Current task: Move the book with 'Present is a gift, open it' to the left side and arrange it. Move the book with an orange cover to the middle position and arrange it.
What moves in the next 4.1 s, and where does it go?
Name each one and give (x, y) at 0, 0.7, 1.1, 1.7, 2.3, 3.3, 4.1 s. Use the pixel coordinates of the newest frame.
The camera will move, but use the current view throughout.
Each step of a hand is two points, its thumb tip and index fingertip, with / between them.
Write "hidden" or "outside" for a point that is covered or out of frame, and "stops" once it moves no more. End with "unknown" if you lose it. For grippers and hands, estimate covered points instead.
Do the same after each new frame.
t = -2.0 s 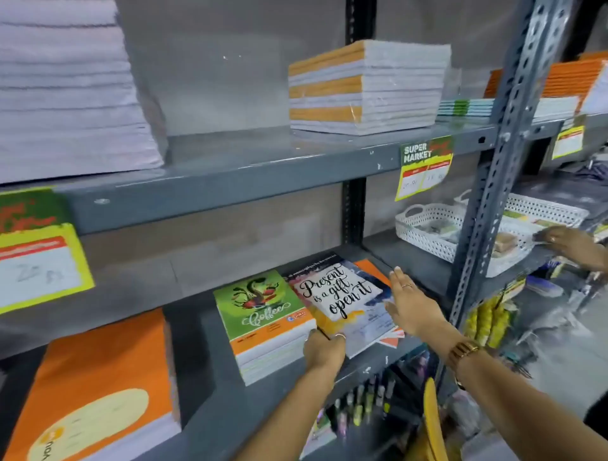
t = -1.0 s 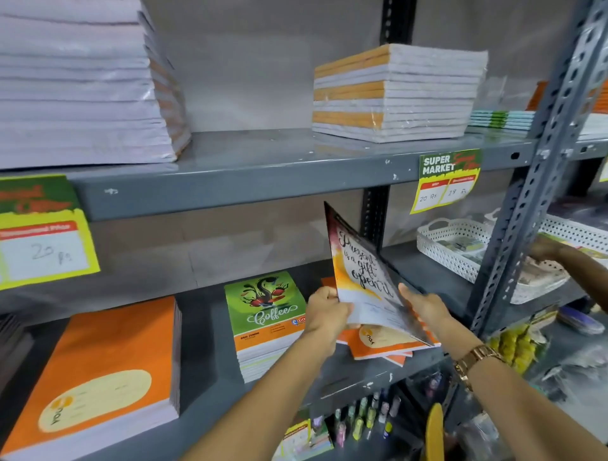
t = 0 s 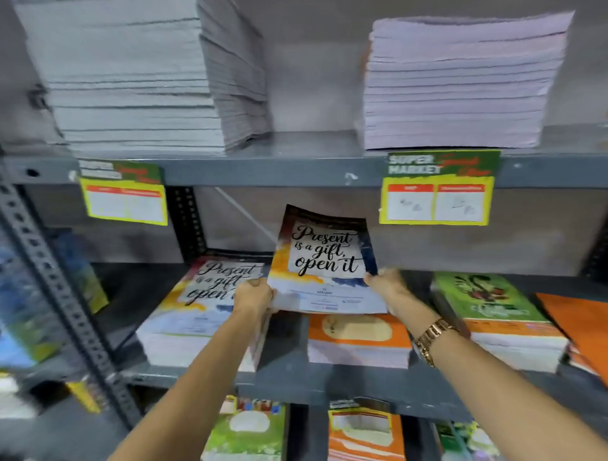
'Present is a gift, open it' book: (325, 264) (229, 292) (230, 291) (209, 291) stops
orange cover book: (584, 328) (584, 328) (584, 328) (584, 328) outside (549, 274) (358, 294)
left hand: (269, 291)/(274, 288) (147, 318)/(153, 317) (196, 289)/(198, 281) (416, 277)/(413, 263) (607, 360)/outside (503, 309)/(518, 306) (322, 315)/(326, 324)
right hand: (364, 276)/(368, 284) (245, 296)/(255, 303) (288, 271)/(297, 268) (532, 319)/(547, 294) outside (603, 301)/outside (391, 313)/(403, 317)

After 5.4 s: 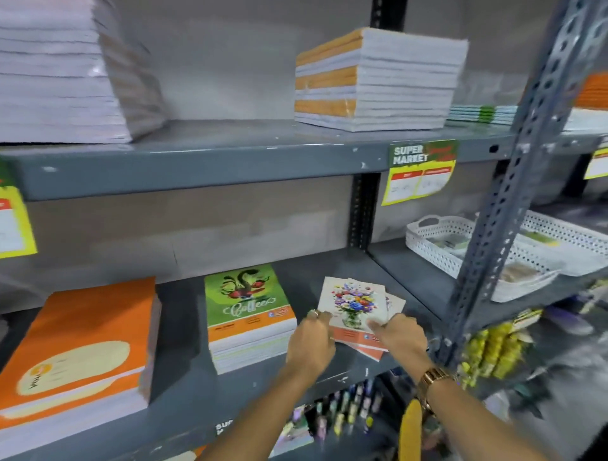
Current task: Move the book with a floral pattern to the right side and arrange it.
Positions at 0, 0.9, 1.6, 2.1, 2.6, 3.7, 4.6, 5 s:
floral cover book: (353, 308) (352, 293) (250, 293) (247, 296) (247, 296) (247, 296) hidden hidden
floral cover book: (392, 307) (392, 307) (392, 307) (364, 311) (360, 313) (349, 272) (250, 291) (248, 291)
left hand: (324, 328)/(328, 311) (339, 381)/(318, 337) (260, 409)/(264, 362) (279, 397)/(269, 362) (312, 383)/(310, 350) (327, 397)/(316, 349) (229, 378)/(237, 372) (200, 319)/(198, 299)
right hand: (369, 320)/(390, 328) (370, 295)/(372, 300) (279, 290)/(280, 291) (312, 288)/(333, 294) (338, 331)/(371, 337) (373, 275)/(371, 267) (289, 285)/(303, 287) (289, 282)/(283, 295)

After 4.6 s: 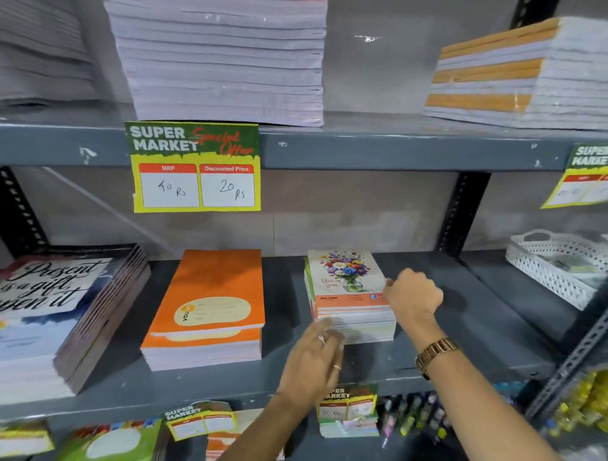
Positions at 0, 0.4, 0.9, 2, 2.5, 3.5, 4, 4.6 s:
left hand: (342, 350)/(345, 347) (317, 293)/(312, 275) (320, 270)/(324, 268) (329, 286)/(319, 266) (328, 290)/(316, 269) (331, 276)/(316, 257) (361, 307)/(338, 274) (344, 320)/(320, 268)
right hand: (395, 277)/(407, 282) (391, 275)/(383, 287) (388, 260)/(371, 267) (368, 271)/(368, 259) (366, 273)/(367, 259) (373, 265)/(372, 249) (375, 288)/(356, 271) (362, 283)/(352, 265)

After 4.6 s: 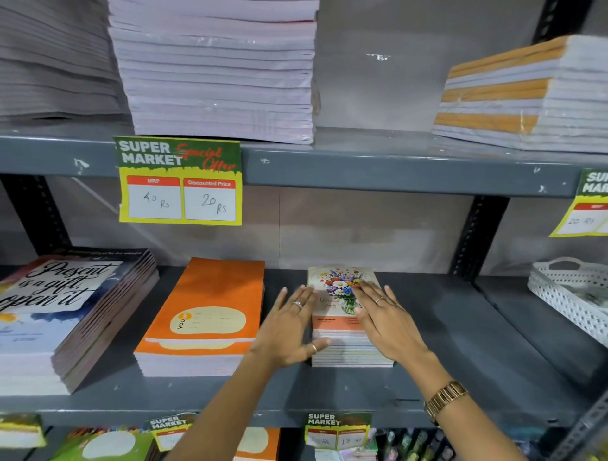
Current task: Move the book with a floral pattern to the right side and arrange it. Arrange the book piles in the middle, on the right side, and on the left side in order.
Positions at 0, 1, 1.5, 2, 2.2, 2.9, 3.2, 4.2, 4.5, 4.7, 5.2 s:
left hand: (337, 341)/(318, 284) (175, 353)/(191, 306) (172, 350)/(186, 318) (176, 349)/(186, 310) (182, 347)/(186, 310) (246, 349)/(255, 304) (323, 329)/(322, 295) (331, 331)/(332, 301) (304, 337)/(294, 286) (269, 315)/(263, 271) (142, 327)/(145, 333)
right hand: (357, 304)/(353, 284) (203, 347)/(225, 307) (200, 340)/(228, 333) (222, 382)/(233, 344) (215, 363)/(226, 326) (328, 325)/(341, 319) (368, 331)/(369, 315) (365, 322)/(367, 328) (345, 326)/(351, 297) (300, 317)/(302, 294) (204, 339)/(210, 312)

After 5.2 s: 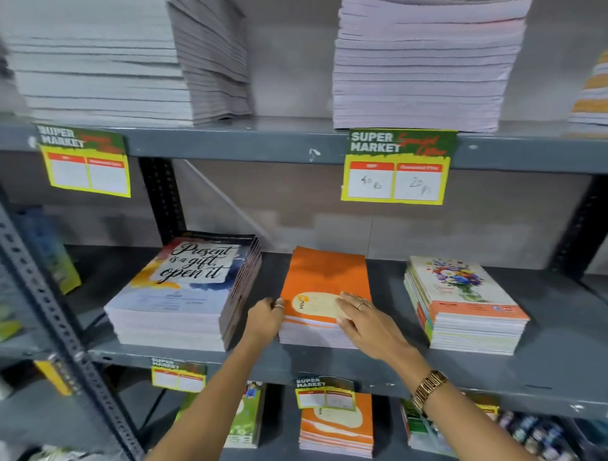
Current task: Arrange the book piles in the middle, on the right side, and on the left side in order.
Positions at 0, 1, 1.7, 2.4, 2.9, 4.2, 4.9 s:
'Present is a gift, open it' book: (187, 271) (187, 271) (187, 271) (187, 271) (187, 271) (196, 276) (199, 277)
left hand: (279, 300)/(276, 307) (297, 307)/(291, 297) (301, 324)/(288, 291) (300, 327)/(286, 294) (300, 327)/(286, 295) (151, 311)/(160, 284) (156, 310)/(161, 292)
right hand: (337, 314)/(335, 291) (354, 324)/(345, 300) (349, 319)/(346, 309) (349, 321)/(343, 301) (351, 320)/(344, 304) (177, 311)/(198, 284) (192, 317)/(208, 309)

